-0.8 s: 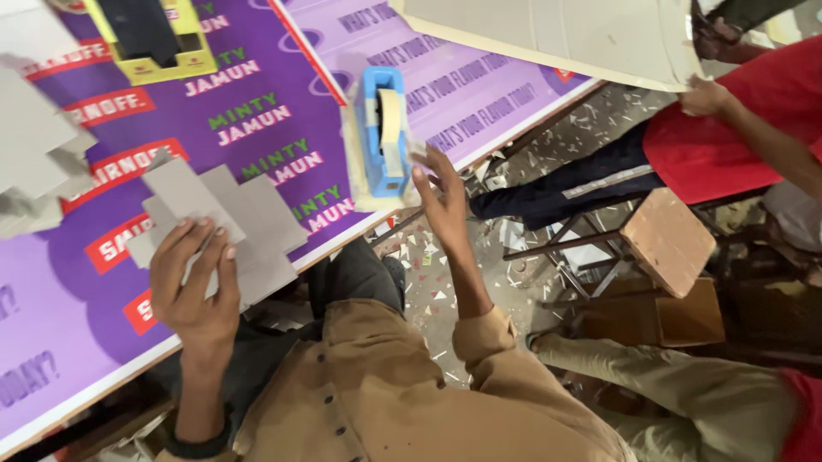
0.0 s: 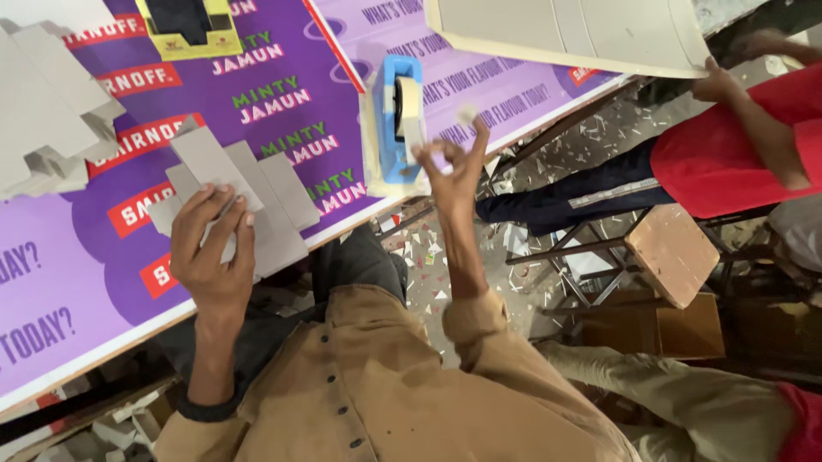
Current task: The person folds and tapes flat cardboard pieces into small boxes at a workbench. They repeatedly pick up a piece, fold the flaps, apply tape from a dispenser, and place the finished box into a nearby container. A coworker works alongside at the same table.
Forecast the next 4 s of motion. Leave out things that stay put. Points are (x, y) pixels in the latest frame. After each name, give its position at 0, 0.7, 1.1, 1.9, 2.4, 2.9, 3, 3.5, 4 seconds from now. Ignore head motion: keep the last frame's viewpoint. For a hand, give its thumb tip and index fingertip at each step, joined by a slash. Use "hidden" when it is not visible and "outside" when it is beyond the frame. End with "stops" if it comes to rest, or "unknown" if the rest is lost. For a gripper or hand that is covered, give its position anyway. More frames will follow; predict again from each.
gray cardboard box blank: (236, 205) (214, 205) (195, 206) (206, 210) (205, 207) (192, 214) (195, 210) (206, 210) (210, 204)
small piece of masking tape: (467, 114) (370, 165) (286, 138) (271, 169) (313, 179) (247, 202) (254, 208) hidden hidden
small piece of masking tape: (416, 146) (322, 244) (249, 212) hidden hidden hidden hidden hidden hidden
left hand: (247, 213)/(242, 200) (234, 221)/(220, 198) (249, 241)/(228, 212) (242, 235)/(227, 207) (191, 252)/(159, 235) (231, 240)/(218, 232) (228, 236)/(214, 228) (242, 249)/(217, 226) (254, 245)/(245, 212)
right hand: (417, 152)/(468, 120) (331, 241)/(378, 162) (253, 217)/(291, 138) (260, 222)/(272, 166) (254, 243)/(291, 176) (243, 238)/(243, 191) (258, 237)/(258, 202) (253, 228)/(259, 179) (245, 232)/(252, 182)

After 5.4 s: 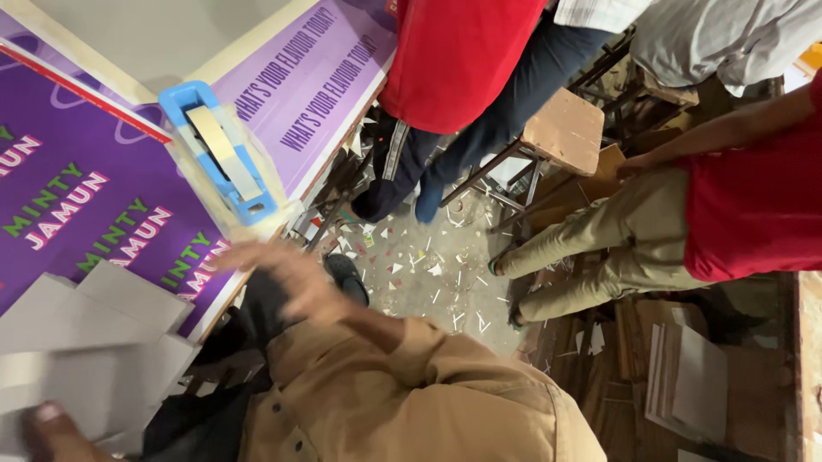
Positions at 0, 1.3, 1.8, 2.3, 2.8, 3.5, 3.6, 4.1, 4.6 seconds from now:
gray cardboard box blank: (90, 359) (11, 397) (65, 345) (75, 341) (71, 341) (76, 336) (77, 338) (21, 374) (7, 400)
small pile of pale granules: hidden hidden hidden hidden hidden (483, 181) (480, 181) (298, 283) hidden
left hand: (139, 386)/(67, 375) (25, 430)/outside (119, 372)/(101, 379) (118, 368)/(96, 382) (114, 374)/(94, 374) (110, 377)/(93, 375) (103, 377)/(85, 371) (111, 378)/(74, 377) (82, 372)/(48, 354)
right hand: (288, 319)/(223, 271) (527, 214)/(476, 190) (512, 157)/(452, 172) (516, 154)/(460, 162) (501, 162)/(455, 167) (502, 170)/(453, 175) (492, 167)/(440, 178) (298, 189)/(233, 159) unknown

